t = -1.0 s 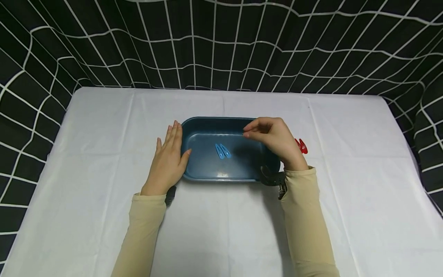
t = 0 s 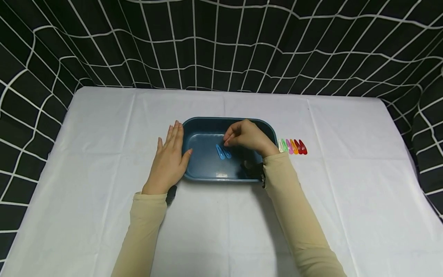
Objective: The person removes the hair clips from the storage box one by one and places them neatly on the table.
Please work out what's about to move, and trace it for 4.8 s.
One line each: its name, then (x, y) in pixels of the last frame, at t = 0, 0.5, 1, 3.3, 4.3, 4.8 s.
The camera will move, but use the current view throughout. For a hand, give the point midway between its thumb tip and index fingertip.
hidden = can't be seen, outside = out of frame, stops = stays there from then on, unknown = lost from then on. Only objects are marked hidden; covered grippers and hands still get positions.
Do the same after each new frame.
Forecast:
blue snap hair clip: (226, 152) (226, 152) (226, 152) (224, 146) (221, 138) (226, 133)

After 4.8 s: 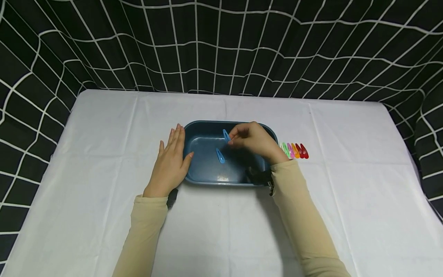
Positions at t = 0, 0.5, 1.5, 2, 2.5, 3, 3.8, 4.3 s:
blue snap hair clip: (227, 136) (241, 133) (276, 131) (289, 133) (305, 137) (312, 143) (311, 149) (310, 150)
right hand: (238, 142) (251, 139) (280, 136) (291, 137) (306, 141) (313, 148) (313, 152) (312, 153)

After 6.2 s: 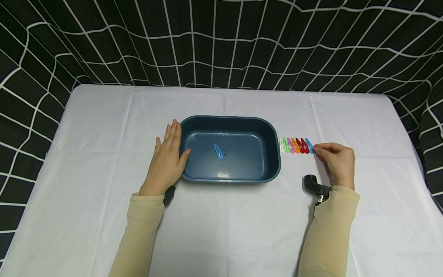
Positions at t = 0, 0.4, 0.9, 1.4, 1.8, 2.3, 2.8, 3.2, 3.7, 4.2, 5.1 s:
right hand: (314, 147) (315, 145) (317, 144) (321, 139) (312, 130) (284, 130) (245, 129) (227, 133) (229, 142) (229, 148) (228, 149)

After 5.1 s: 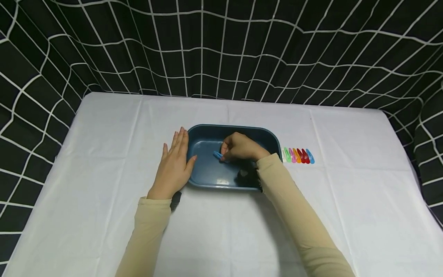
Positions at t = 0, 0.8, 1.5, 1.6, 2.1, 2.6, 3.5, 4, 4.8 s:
blue snap hair clip: (219, 156) (229, 156) (244, 156) (246, 156) (267, 153) (284, 150) (316, 146) (318, 150) (315, 156)
right hand: (232, 156) (238, 156) (253, 156) (255, 156) (272, 154) (288, 151) (316, 148) (318, 151) (317, 154)

